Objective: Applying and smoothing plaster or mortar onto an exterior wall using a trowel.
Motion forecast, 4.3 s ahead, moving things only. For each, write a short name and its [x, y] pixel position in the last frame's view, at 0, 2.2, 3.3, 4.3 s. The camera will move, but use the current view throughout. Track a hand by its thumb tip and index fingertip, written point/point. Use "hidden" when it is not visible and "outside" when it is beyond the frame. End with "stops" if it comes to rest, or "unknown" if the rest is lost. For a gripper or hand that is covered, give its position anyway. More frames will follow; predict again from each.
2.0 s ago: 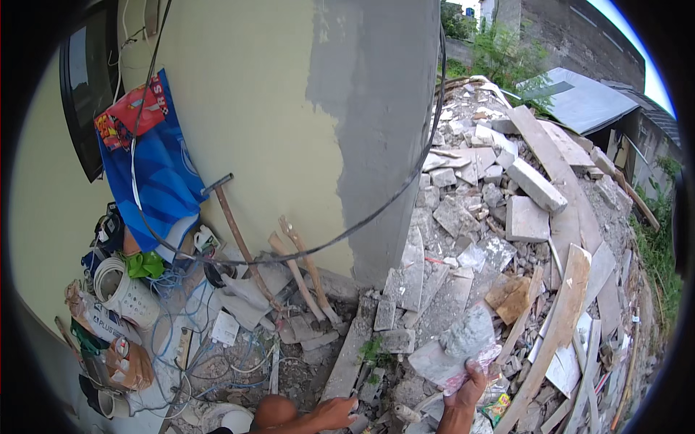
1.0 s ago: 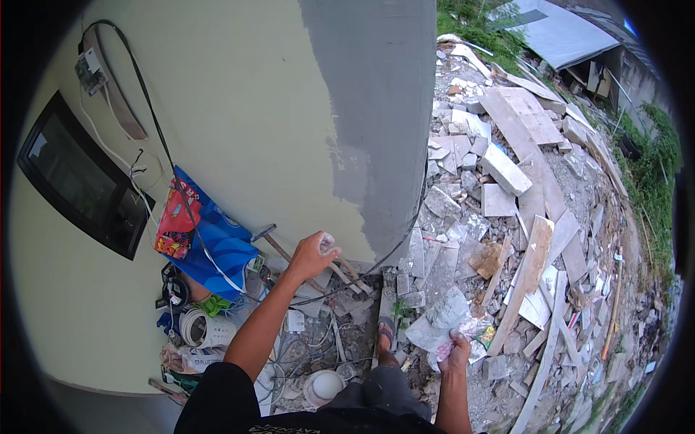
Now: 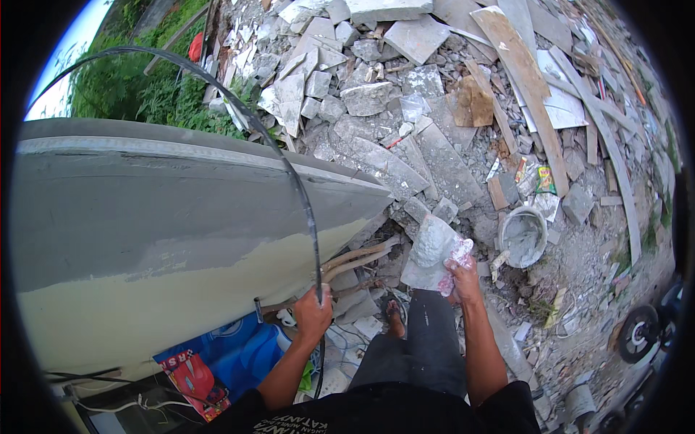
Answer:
flat pink-white plastering trowel: [435, 255] [248, 253] [374, 251] [383, 217]
long black cable: [311, 222] [157, 197] [123, 220] hidden
left hand: [327, 290]/[323, 295] [184, 291]/[170, 295] [183, 294]/[159, 297] [192, 269]/[154, 274]
right hand: [445, 263]/[448, 251] [255, 264]/[263, 246] [374, 258]/[378, 253] [378, 224]/[381, 219]

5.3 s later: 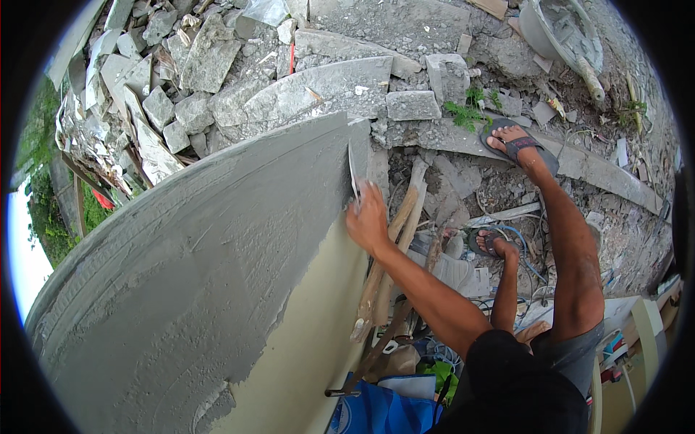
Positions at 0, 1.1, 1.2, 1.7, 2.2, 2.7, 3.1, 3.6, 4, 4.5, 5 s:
flat pink-white plastering trowel: [354, 176] [380, 181] [392, 142] [370, 172] [394, 180] [301, 194] [376, 199] [335, 207] [226, 359] [388, 201] [337, 258]
right hand: [362, 198]/[362, 178] [387, 199]/[384, 188] [393, 160]/[391, 153] [369, 210]/[373, 175] [393, 192]/[391, 171] [318, 241]/[315, 198] [392, 222]/[386, 201] [346, 234]/[345, 210] [266, 401]/[245, 375] [391, 207]/[385, 205] [351, 288]/[350, 273]

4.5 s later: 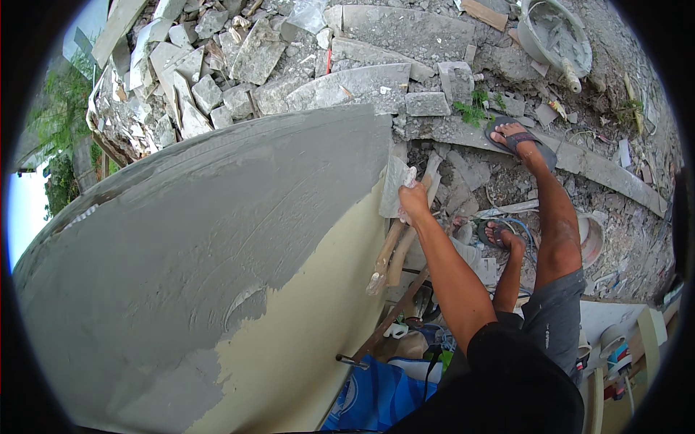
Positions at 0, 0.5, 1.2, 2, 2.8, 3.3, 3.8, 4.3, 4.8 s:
flat pink-white plastering trowel: [396, 187] [353, 219] [319, 267] [248, 304] [397, 158] [382, 174] [346, 156] [402, 166] [338, 197]
long black cable: outside outside [105, 370] [131, 345] [109, 403] [125, 433] outside [128, 430] [121, 424]
right hand: [398, 191]/[394, 191] [363, 243]/[363, 232] [329, 314]/[326, 280] [262, 341]/[264, 308] [402, 167]/[396, 164] [375, 198]/[380, 187] [343, 183]/[351, 165] [402, 173]/[403, 170] [345, 224]/[349, 218]

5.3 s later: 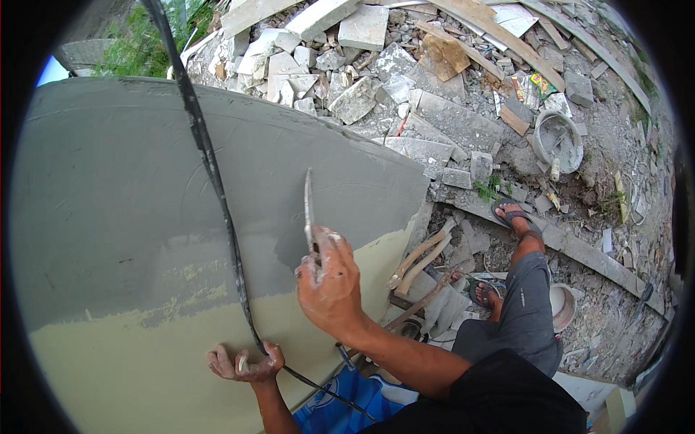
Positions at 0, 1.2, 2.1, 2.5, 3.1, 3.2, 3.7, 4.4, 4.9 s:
flat pink-white plastering trowel: [309, 215] [424, 234] [308, 169] [332, 211] [236, 227] [242, 164] [285, 170] [138, 174] [125, 177]
long black cable: [223, 201] [302, 215] [279, 235] [176, 262] [189, 268] [190, 260] [167, 254] [155, 281] [149, 276]
left hand: [259, 343]/[240, 352] [320, 336]/[311, 338] [334, 411]/[329, 410] [215, 416]/[212, 416] [206, 406]/[202, 402] [206, 405]/[202, 401] [205, 423]/[202, 421] outside/[189, 415] outside
right hand: [308, 263]/[316, 232] [440, 253]/[444, 242] [309, 216]/[311, 177] [323, 250]/[328, 220] [258, 278]/[233, 233] [260, 239]/[244, 189] [271, 164]/[284, 156] [198, 182]/[142, 185] [180, 196]/[137, 203]

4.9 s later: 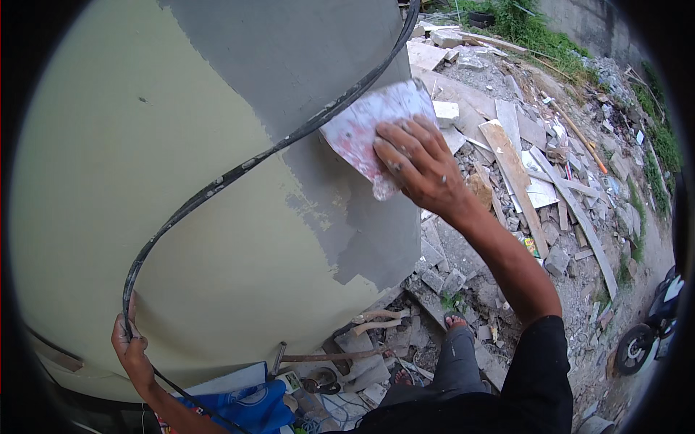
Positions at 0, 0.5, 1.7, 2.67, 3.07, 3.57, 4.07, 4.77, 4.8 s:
flat pink-white plastering trowel: [378, 130] [401, 222] [383, 157] [321, 255] [288, 285] [339, 201] [286, 276] [348, 269] [348, 272]
long black cable: [237, 173] [221, 173] [227, 165] [200, 162] [199, 166] [219, 167] [221, 175] [215, 177] [218, 173]
left hand: [137, 337]/[134, 326] [134, 346]/[124, 308] [133, 338]/[128, 298] [130, 342]/[123, 299] [129, 340]/[122, 296] [136, 328]/[138, 301] [136, 330]/[141, 304] [133, 340]/[135, 312] [133, 340]/[135, 312]
right hand: [392, 168]/[379, 148] [410, 243]/[399, 229] [372, 195]/[381, 169] [335, 277]/[343, 251] [296, 306]/[302, 282] [326, 234]/[339, 213] [292, 293]/[283, 272] [354, 289]/[343, 280] [354, 293]/[343, 283]

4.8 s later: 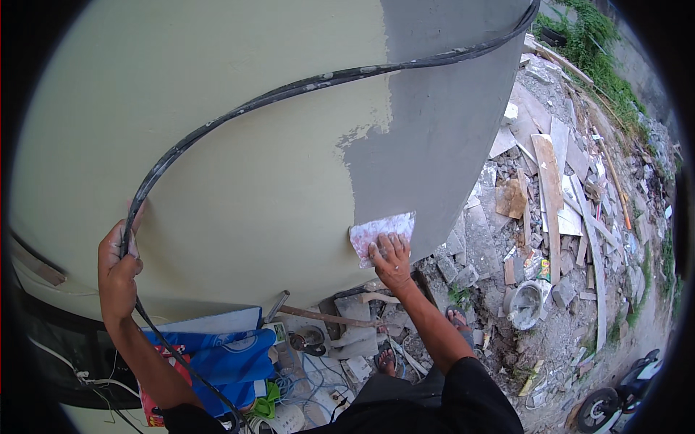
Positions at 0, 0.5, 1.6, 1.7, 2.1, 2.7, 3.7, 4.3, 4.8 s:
flat pink-white plastering trowel: [380, 235] [406, 225] [424, 188] [426, 191] [406, 102] [400, 128] [426, 8] [487, 64] [495, 11]
long black cable: [285, 91] [286, 94] [238, 98] [243, 83] [215, 70] [190, 86] [215, 41] [250, 30] [264, 22]
left hand: [132, 257]/[143, 226] [135, 256]/[146, 219] [115, 291]/[116, 242] [109, 294]/[104, 221] [94, 290]/[79, 210] [101, 272]/[88, 202] [99, 221]/[99, 171] [86, 246]/[86, 188] [88, 237]/[85, 193]
right hand: [379, 258]/[373, 246] [401, 252]/[416, 227] [437, 208]/[424, 187] [442, 211]/[432, 191] [406, 132]/[399, 102] [413, 164]/[394, 131] [470, 68]/[447, 33] [493, 108]/[492, 86] [521, 69]/[511, 36]

